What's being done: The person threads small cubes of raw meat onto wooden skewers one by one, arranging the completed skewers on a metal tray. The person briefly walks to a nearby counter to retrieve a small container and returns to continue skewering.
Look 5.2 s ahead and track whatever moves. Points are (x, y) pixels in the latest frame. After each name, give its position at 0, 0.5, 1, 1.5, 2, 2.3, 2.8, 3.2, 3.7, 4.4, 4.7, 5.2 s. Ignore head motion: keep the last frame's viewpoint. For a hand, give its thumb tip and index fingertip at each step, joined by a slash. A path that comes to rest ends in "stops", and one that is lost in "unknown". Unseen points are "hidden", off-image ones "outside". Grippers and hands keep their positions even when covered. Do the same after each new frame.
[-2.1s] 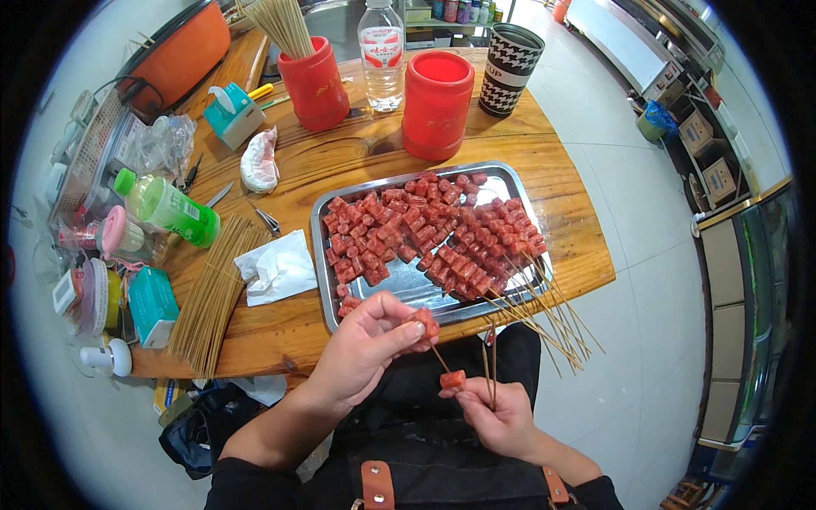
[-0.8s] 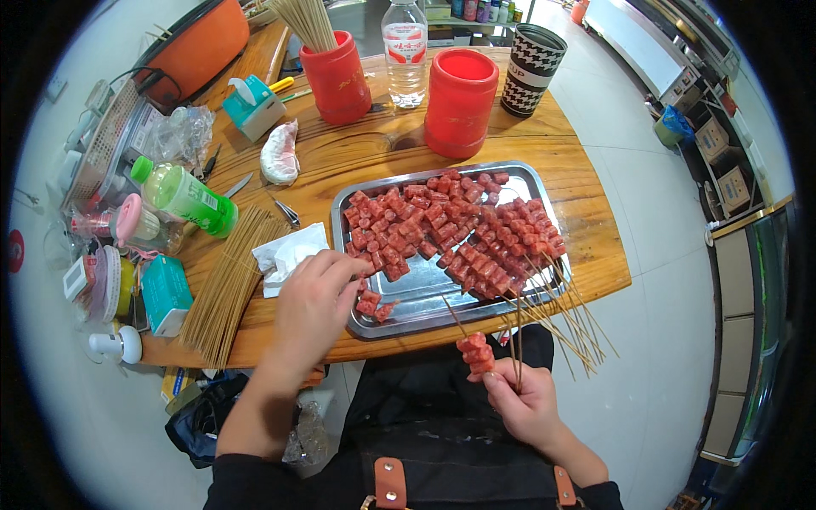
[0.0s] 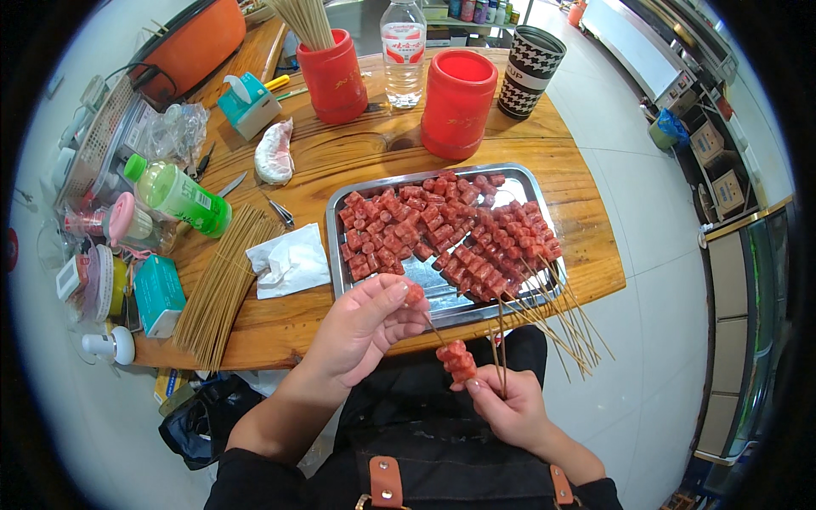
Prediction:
wooden meat skewer: (454, 358) (453, 363) (462, 350) (453, 352) (455, 351) (489, 334) (452, 354) (453, 354) (516, 267) (504, 265) stops
raw meat cube: (413, 295) (446, 352) (454, 336) (444, 339) hidden hidden hidden hidden hidden hidden hidden hidden
raw meat cube: hidden hidden hidden (411, 281) (444, 327) (478, 308) (438, 331) hidden hidden hidden hidden hidden
raw meat cube: hidden hidden hidden hidden hidden (379, 312) (410, 282) (432, 316) hidden hidden hidden hidden
left hand: (396, 285)/(411, 288) (433, 337)/(443, 335) (380, 265)/(384, 254) (395, 279)/(413, 276) (433, 320)/(450, 317) (378, 300)/(375, 288) (396, 285)/(408, 279) (420, 312)/(435, 309) (432, 257)/(432, 241) (407, 287)/(419, 284) (404, 284)/(416, 286) (414, 296)/(423, 297)
right hand: (468, 385)/(456, 384) (462, 396)/(452, 393) (476, 380)/(461, 383) (469, 385)/(456, 383) (470, 385)/(456, 384) (497, 374)/(486, 369) (475, 389)/(466, 385) (474, 389)/(460, 387) (550, 346)/(553, 325) (478, 381)/(465, 347) (480, 383)/(468, 371) (480, 380)/(474, 377)

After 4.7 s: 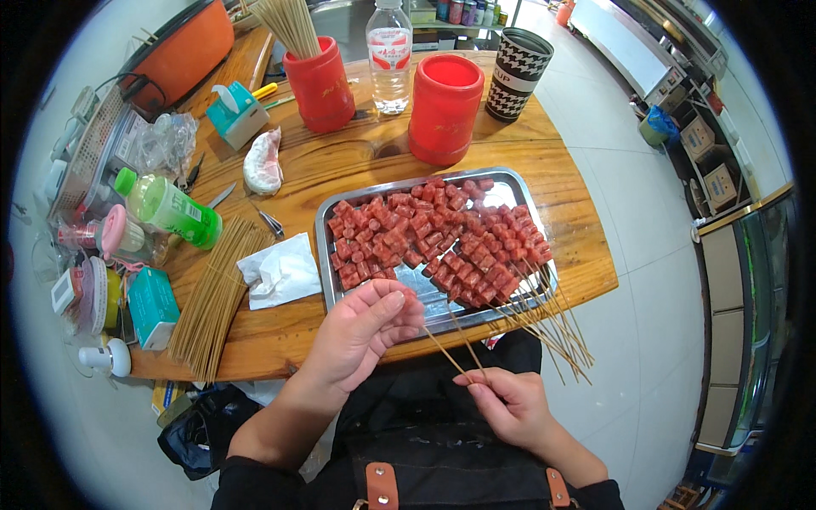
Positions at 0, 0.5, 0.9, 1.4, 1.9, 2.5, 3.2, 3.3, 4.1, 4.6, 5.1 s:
wooden meat skewer: (447, 356) (450, 356) (446, 362) (462, 351) (466, 344) (458, 353) (457, 354) (454, 359) (453, 368) (459, 353) (452, 354)
wooden meat skewer: (471, 351) (473, 347) (469, 353) (487, 340) (491, 335) (484, 342) (484, 344) (480, 349) (475, 357) (484, 346) (475, 345)
raw meat cube: (407, 297) (418, 308) (428, 325) (475, 365) (475, 362) (470, 369) (470, 373) (465, 377) (462, 384) hidden hidden
raw meat cube: hidden hidden hidden hidden (410, 254) (420, 290) (430, 303) (431, 312) (437, 330) (452, 338) (446, 346)
left hand: (394, 293)/(406, 294) (404, 304)/(414, 306) (419, 325)/(425, 324) (468, 370)/(469, 361) (404, 258)/(399, 244) (405, 279)/(408, 270) (419, 297)/(421, 287) (426, 309)/(424, 300) (443, 337)/(436, 329) (451, 344)/(451, 326) (460, 367)/(456, 332)

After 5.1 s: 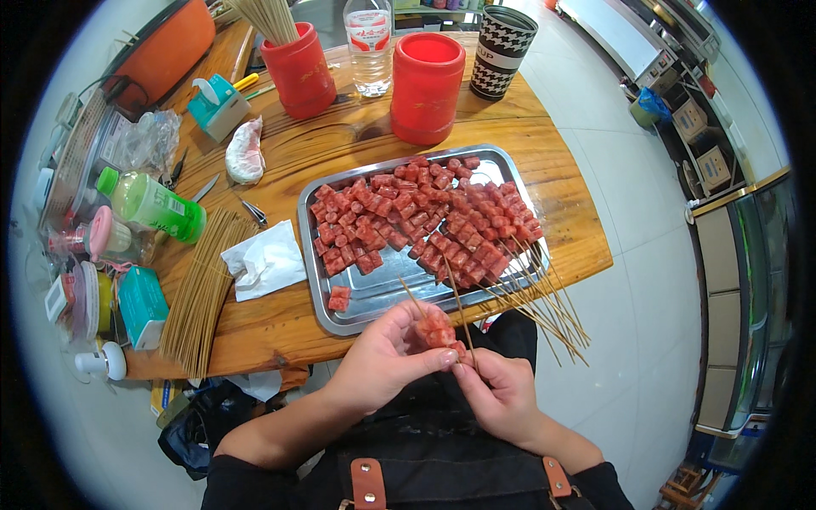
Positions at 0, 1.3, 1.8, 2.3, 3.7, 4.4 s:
wooden meat skewer: (441, 338) (438, 340) (439, 343) (442, 335) (440, 339) (499, 232)
raw meat cube: hidden (362, 275) (387, 279) (427, 310) hidden hidden
left hand: (449, 351)/(444, 315) (359, 278)/(356, 264) (374, 278)/(372, 266) (419, 316)/(415, 296) (405, 298)/(417, 294) (408, 220)/(401, 205)
right hand: (457, 370)/(447, 362) (454, 371)/(448, 370) (455, 373)/(452, 373) (462, 369)/(456, 367) (460, 379)/(455, 372) (569, 282)/(567, 271)

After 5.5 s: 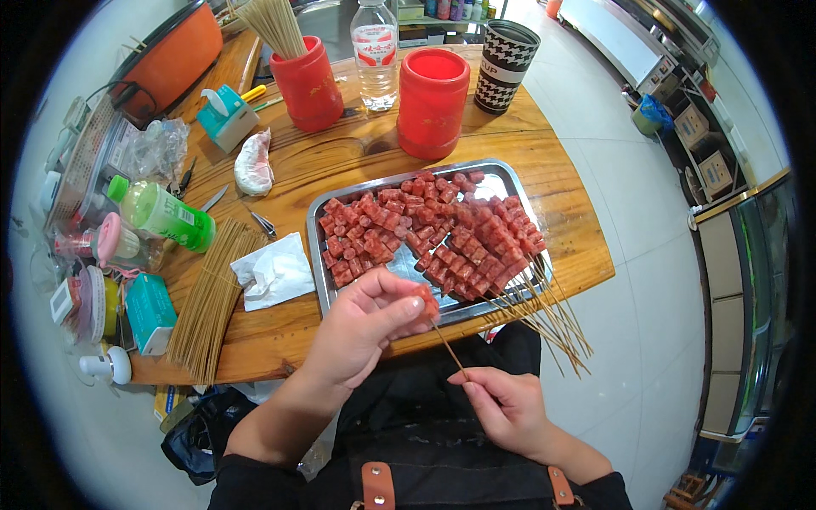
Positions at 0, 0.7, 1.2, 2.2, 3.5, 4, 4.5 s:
wooden meat skewer: (450, 351) (469, 340) (451, 349) (454, 359) (455, 343) (452, 352) (451, 312)
raw meat cube: (425, 303) (471, 343) (456, 355) (456, 366) (465, 359) (461, 368) hidden
raw meat cube: hidden hidden (391, 259) (433, 316) (450, 332) (448, 342) hidden
raw meat cube: hidden hidden hidden hidden (415, 272) (425, 297) (423, 280)
left hand: (414, 300)/(415, 290) (406, 309)/(418, 285) (381, 257)/(385, 244) (427, 316)/(427, 305) (401, 272)/(409, 258) (417, 294)/(419, 283) (406, 288)/(407, 255)
right hand: (465, 389)/(457, 379) (477, 368)/(468, 359) (466, 378)/(455, 366) (462, 389)/(452, 381) (473, 378)/(461, 371) (471, 382)/(459, 377) (506, 372)/(504, 354)

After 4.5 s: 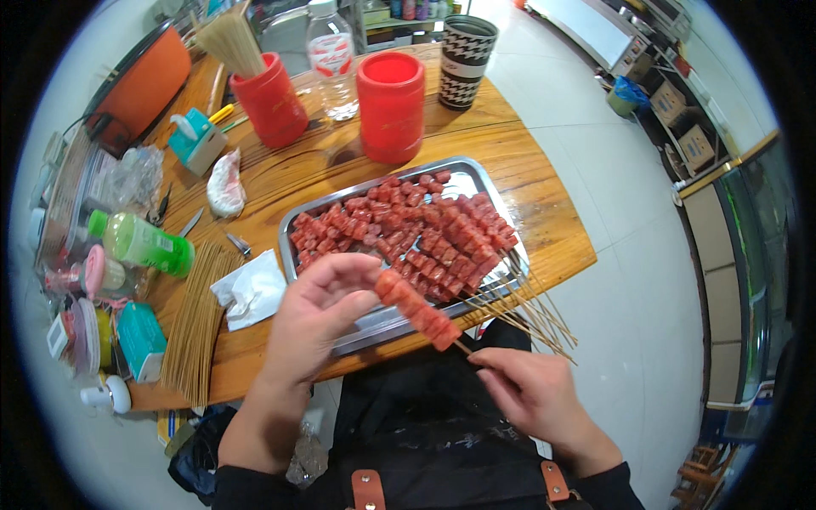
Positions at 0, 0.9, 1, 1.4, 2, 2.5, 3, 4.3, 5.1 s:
wooden meat skewer: (423, 316) (468, 241) (469, 241) hidden hidden hidden hidden hidden hidden
bunch of meat skewers: (464, 252) (462, 251) (465, 249) (532, 208) (508, 175) (512, 173) (512, 172) (448, 234) (488, 238)
left hand: (374, 298)/(374, 264) (414, 236)/(447, 187) (411, 236)/(444, 187) (438, 237)/(453, 187) (415, 285)/(418, 271) (421, 240)/(425, 217) (406, 301)/(409, 287) (294, 344)/(292, 324) (369, 284)/(364, 274)
right hand: (487, 372)/(482, 354) (525, 326)/(538, 271) (532, 316)/(536, 282) (542, 287)/(547, 276) (516, 261)/(521, 255) (515, 256)/(521, 251) (516, 256)/(522, 253) (553, 224)/(526, 175) (553, 229)/(556, 221)

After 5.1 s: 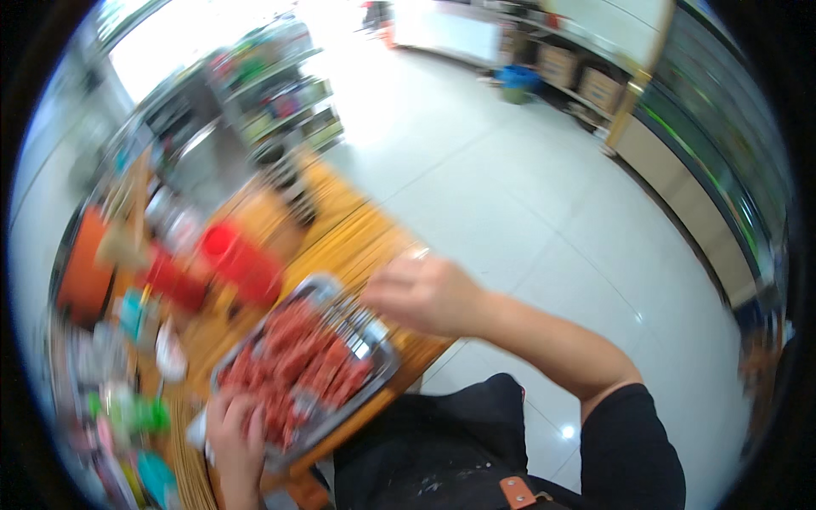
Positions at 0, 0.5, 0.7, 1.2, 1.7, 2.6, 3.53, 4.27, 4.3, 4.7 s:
left hand: (262, 410)/(255, 405) (565, 277)/(562, 261) (558, 280)/(560, 266) (503, 188)/(497, 180) (402, 131)/(390, 132) (208, 108)/(201, 114) (141, 122)/(141, 121) (127, 121)/(126, 122) stops
right hand: (391, 311)/(390, 302) (604, 422)/(603, 420) (641, 387)/(638, 389) (580, 214)/(576, 215) (479, 118)/(468, 126) (255, 112)/(259, 112) (239, 121)/(244, 120) (160, 111)/(160, 111) (160, 111)/(160, 111) (148, 112)/(147, 111)

